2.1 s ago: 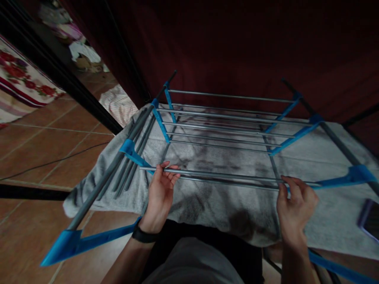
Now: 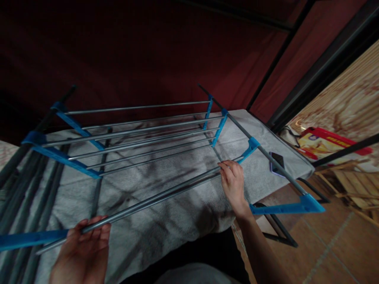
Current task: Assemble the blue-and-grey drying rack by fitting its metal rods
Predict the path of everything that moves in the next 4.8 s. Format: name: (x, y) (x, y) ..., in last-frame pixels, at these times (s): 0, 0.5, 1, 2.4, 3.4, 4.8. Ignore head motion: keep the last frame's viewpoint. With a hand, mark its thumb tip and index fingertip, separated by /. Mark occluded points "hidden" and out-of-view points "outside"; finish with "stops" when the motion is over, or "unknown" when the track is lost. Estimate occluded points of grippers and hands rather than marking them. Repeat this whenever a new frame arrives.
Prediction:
long silver metal rods: (163, 197) (160, 199) (161, 198) (173, 196) stops
left hand: (85, 227)/(84, 226) (85, 225)/(87, 226) (90, 224)/(91, 225) (86, 224)/(92, 224) (72, 235)/(76, 232) (89, 236)/(91, 239)
right hand: (222, 172)/(217, 164) (219, 175)/(213, 169) (217, 177)/(213, 171) (217, 180)/(216, 173) stops

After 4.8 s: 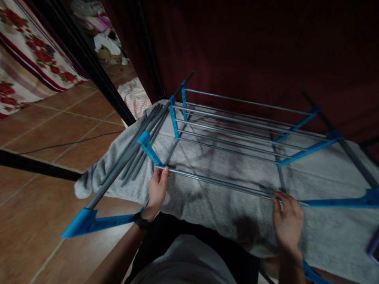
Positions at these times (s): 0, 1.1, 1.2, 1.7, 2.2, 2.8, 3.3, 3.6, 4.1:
left hand: (168, 170)/(168, 173) (172, 174)/(178, 169) (172, 175)/(179, 169) (174, 174)/(181, 169) (175, 173)/(182, 167) (175, 174)/(182, 170) (178, 175)/(182, 171) (179, 175)/(184, 171) (180, 179)/(186, 172)
right hand: (274, 202)/(274, 194) (274, 201)/(274, 194) (274, 201)/(274, 194) (274, 201)/(274, 193) (274, 202)/(274, 193) (273, 201)/(272, 193) (267, 202)/(266, 194) (265, 201)/(263, 194) (264, 203)/(263, 196)

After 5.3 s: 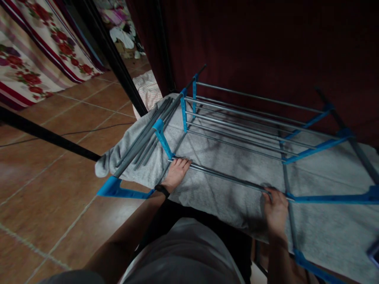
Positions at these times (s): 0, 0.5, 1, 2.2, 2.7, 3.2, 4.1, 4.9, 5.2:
long silver metal rods: (228, 178) (227, 177) (226, 177) (221, 171) (221, 171) (222, 171) (221, 171) (225, 173) (225, 173)
right hand: (265, 195)/(265, 190) (265, 195)/(263, 188) (265, 196)/(264, 188) (274, 192)/(269, 183) (275, 191)/(271, 182) stops

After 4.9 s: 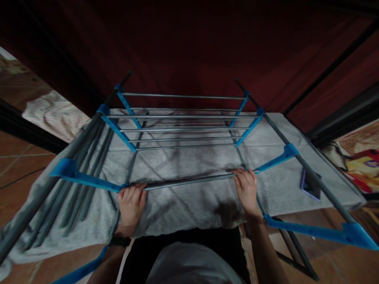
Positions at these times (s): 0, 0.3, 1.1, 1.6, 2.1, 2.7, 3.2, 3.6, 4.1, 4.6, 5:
long silver metal rods: (191, 181) (191, 181) (188, 180) (188, 180) (188, 180) (188, 180) (188, 180) (189, 180) (196, 181) stops

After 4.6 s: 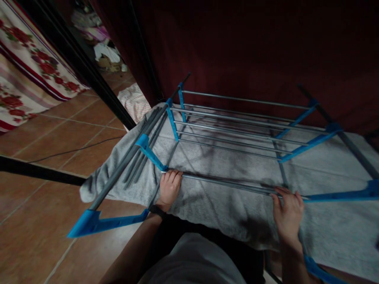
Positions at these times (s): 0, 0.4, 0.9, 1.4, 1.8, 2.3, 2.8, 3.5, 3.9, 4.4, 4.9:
long silver metal rods: (231, 184) (231, 184) (230, 183) (229, 183) (229, 183) (228, 183) (218, 180) (214, 177) (216, 177) (229, 181) (230, 182)
right hand: (273, 197)/(273, 193) (274, 198)/(274, 192) (274, 197)/(275, 191) (275, 197)/(276, 191) (274, 197)/(275, 191) (273, 196)/(271, 189) (276, 194)/(271, 186) (279, 194)/(274, 185) stops

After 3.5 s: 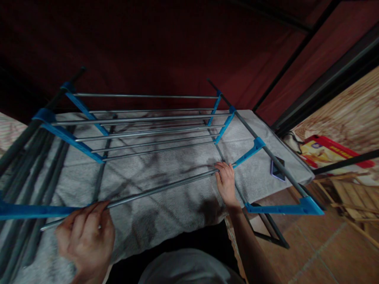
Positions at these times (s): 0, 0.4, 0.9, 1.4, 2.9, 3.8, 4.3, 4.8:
long silver metal rods: (159, 189) (162, 188) (177, 184) (178, 185) (176, 187) (176, 186) (175, 187) (168, 188)
left hand: (108, 214)/(111, 201) (110, 209)/(113, 198) (108, 211)/(117, 197) (113, 210)/(120, 197) (117, 210)/(120, 197) (78, 206)/(72, 204) (82, 204)/(87, 206) (84, 204)/(89, 205)
right hand: (218, 173)/(214, 168) (218, 174)/(214, 168) (217, 176)/(215, 170) (216, 177)/(215, 169) (134, 203)/(127, 200) (133, 203)/(123, 198) (132, 205)/(125, 199) (123, 205)/(119, 197)

